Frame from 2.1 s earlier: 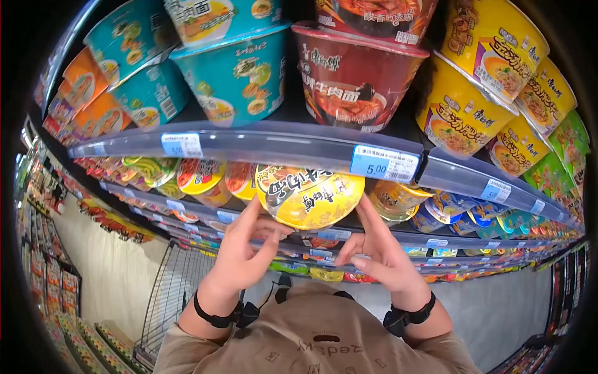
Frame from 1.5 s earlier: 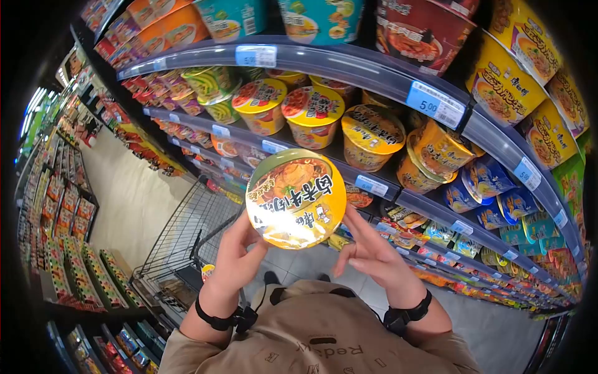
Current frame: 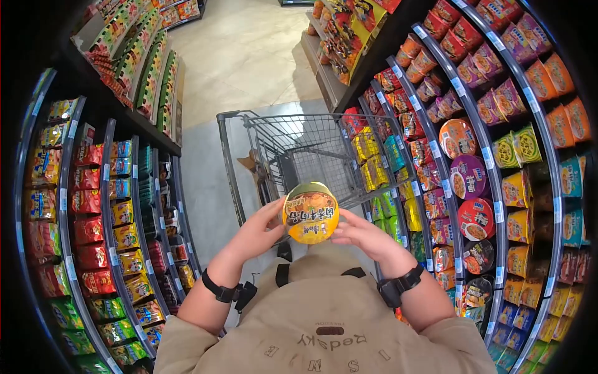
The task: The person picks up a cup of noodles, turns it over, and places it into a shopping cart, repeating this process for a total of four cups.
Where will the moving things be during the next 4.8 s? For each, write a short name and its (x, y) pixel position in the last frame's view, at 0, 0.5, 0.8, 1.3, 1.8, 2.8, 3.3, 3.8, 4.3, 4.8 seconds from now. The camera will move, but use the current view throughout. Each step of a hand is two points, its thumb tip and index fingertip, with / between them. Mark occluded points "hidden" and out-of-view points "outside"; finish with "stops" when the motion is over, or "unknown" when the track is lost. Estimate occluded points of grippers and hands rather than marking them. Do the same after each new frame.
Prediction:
yellow braised beef noodle cup: (310, 214) (314, 198) (317, 200) (313, 198) (319, 193) stops
left hand: (282, 227)/(288, 195) (298, 200)/(298, 194) (305, 202)/(299, 199) (302, 200)/(297, 198) (296, 195)/(287, 185) (311, 214)/(317, 205) (412, 221)/(419, 214) (488, 254)/(495, 251) (511, 258)/(521, 248) (512, 258)/(521, 245)
right hand: (336, 227)/(329, 209) (331, 197)/(325, 192) (328, 199)/(322, 194) (328, 196)/(323, 190) (343, 180)/(342, 178) (403, 252)/(395, 245) (452, 288)/(447, 281) (490, 310)/(491, 298) (507, 297)/(519, 284) (510, 289)/(521, 277)

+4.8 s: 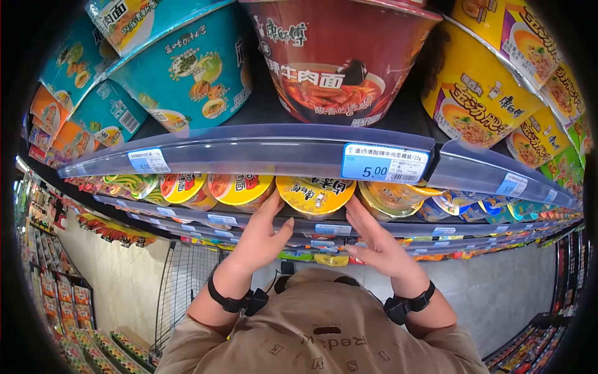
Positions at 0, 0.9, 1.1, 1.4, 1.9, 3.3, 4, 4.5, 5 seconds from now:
yellow braised beef noodle cup: (316, 194) (293, 259) (262, 282) (206, 325) (176, 371) (222, 306) stops
left hand: (290, 222)/(284, 183) (261, 306)/(255, 265) (241, 322)/(225, 289) (205, 357)/(179, 333) outside (220, 309)/(224, 312) (192, 311)/(194, 309) (177, 359)/(173, 352) (187, 351)/(186, 341)
right hand: (347, 249)/(351, 195) (347, 296)/(328, 251) (319, 313)/(295, 271) (250, 344)/(225, 310) outside/(180, 362) (213, 302)/(219, 302) (215, 297)/(222, 289) (195, 311)/(197, 310) (231, 322)/(241, 333)

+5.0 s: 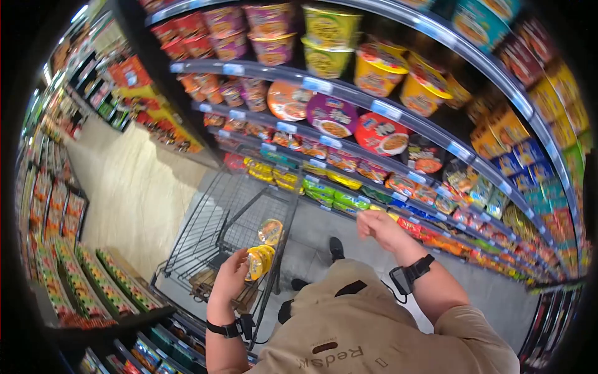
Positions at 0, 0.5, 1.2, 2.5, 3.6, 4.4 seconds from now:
yellow and red tomato noodle cup: (425, 88) (425, 88) (425, 88) (444, 134) (248, 297) (231, 227)
left hand: (246, 264)/(246, 251) (345, 209)/(345, 193) (408, 128)/(406, 103) (432, 167)/(426, 122) (251, 331)/(222, 304) (219, 247)/(219, 234)
right hand: (359, 212)/(364, 228) (483, 189)/(467, 219) (476, 173)/(461, 140) (479, 179)/(465, 142) (300, 310)/(271, 273) (254, 228)/(247, 215)

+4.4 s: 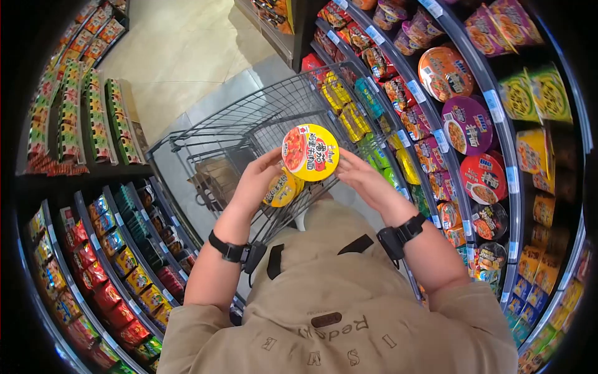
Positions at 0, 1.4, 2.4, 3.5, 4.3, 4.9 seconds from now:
yellow and red tomato noodle cup: (534, 151) (534, 151) (534, 151) (534, 151) (535, 153) (542, 167)
left hand: (281, 168)/(286, 148) (304, 157)/(298, 159) (241, 207)/(241, 194) (475, 198)/(482, 180) (527, 150)/(533, 130) (531, 162)/(544, 144)
right hand: (340, 176)/(333, 150) (324, 163)/(321, 166) (397, 218)/(388, 208) (504, 272)/(501, 256) (545, 212)/(545, 182) (545, 224)/(544, 191)

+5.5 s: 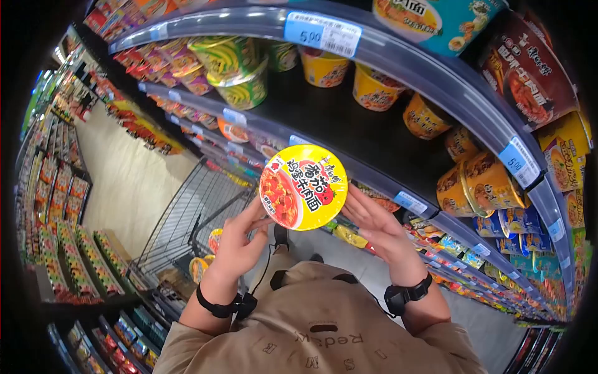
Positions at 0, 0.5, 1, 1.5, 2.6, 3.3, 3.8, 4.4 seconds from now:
yellow braised beef noodle cup: (199, 270) (199, 270) (199, 270) (199, 270) (199, 270) (199, 270) (190, 277) (175, 275)
yellow and red tomato noodle cup: (303, 187) (241, 229) (172, 275) (182, 288) (210, 241) stops
left hand: (258, 232)/(264, 189) (220, 265)/(213, 231) (167, 305)/(155, 283) (172, 308)/(168, 289) (204, 251)/(206, 247) (190, 275)/(188, 271) (181, 279)/(178, 274) (165, 297)/(148, 258)
right hand: (359, 233)/(350, 185) (293, 266)/(277, 228) (191, 292)/(186, 266) (185, 291)/(189, 278) (203, 234)/(206, 234) (193, 262)/(206, 269) (188, 270)/(198, 277) (197, 269)/(200, 281)

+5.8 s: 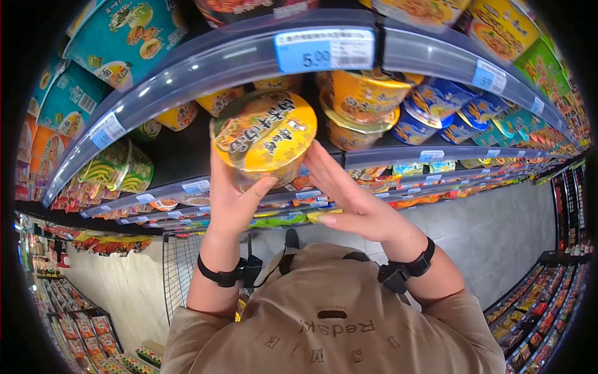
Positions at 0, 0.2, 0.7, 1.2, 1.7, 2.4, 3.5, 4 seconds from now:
yellow braised beef noodle cup: (264, 138) (270, 124) (276, 126) (280, 118) (280, 118) (280, 118) hidden hidden
left hand: (275, 178)/(223, 122) (273, 160)/(241, 112) (273, 155)/(244, 112) (252, 177)/(212, 134) (189, 309)/(163, 300) outside/(178, 373) (209, 312)/(207, 308) (196, 315)/(196, 312)
right hand: (319, 219)/(314, 143) (311, 189)/(312, 125) (315, 168)/(316, 122) (366, 225)/(341, 193) (308, 255)/(290, 249) (208, 328)/(208, 327) (205, 295)/(215, 285) (202, 299)/(212, 296)

